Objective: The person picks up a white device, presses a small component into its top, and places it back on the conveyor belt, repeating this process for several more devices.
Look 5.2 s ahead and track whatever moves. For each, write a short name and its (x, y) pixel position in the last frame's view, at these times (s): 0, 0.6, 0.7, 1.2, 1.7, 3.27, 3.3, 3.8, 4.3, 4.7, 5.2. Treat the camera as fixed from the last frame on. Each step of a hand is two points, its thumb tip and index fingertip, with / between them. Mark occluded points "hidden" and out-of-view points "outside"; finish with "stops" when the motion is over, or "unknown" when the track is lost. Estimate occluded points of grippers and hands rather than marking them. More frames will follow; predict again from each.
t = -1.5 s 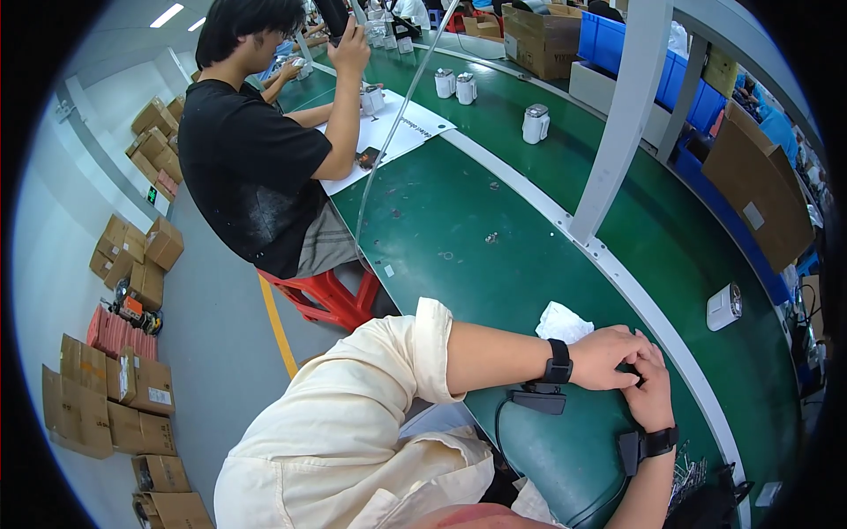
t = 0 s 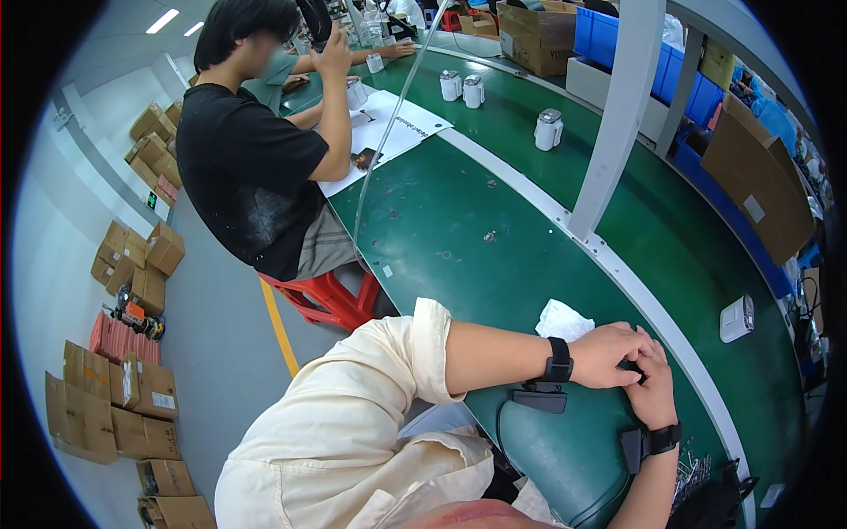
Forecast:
left hand: (631, 381)/(645, 356) (637, 381)/(650, 356) (645, 372)/(654, 350) (607, 285)/(609, 265) (604, 298)/(603, 280) (612, 316)/(617, 313) (613, 316)/(616, 313) (609, 303)/(615, 295) stops

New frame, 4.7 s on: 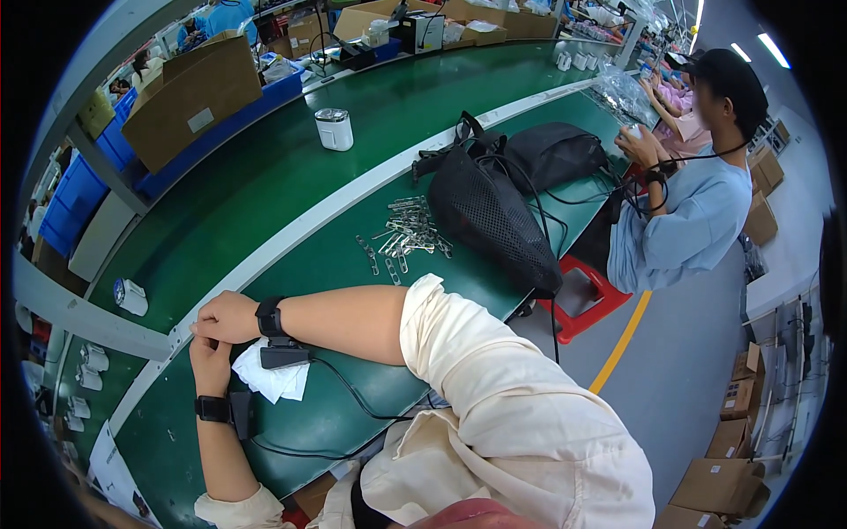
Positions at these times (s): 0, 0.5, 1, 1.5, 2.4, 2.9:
white device with chrome top: (131, 296) (131, 296) (131, 296) (131, 296) (194, 251) (316, 138)
left hand: (226, 329)/(223, 318) (228, 330)/(225, 320) (241, 324)/(236, 318) (247, 320)/(240, 310) (256, 320)/(251, 310) (248, 325)/(242, 311)

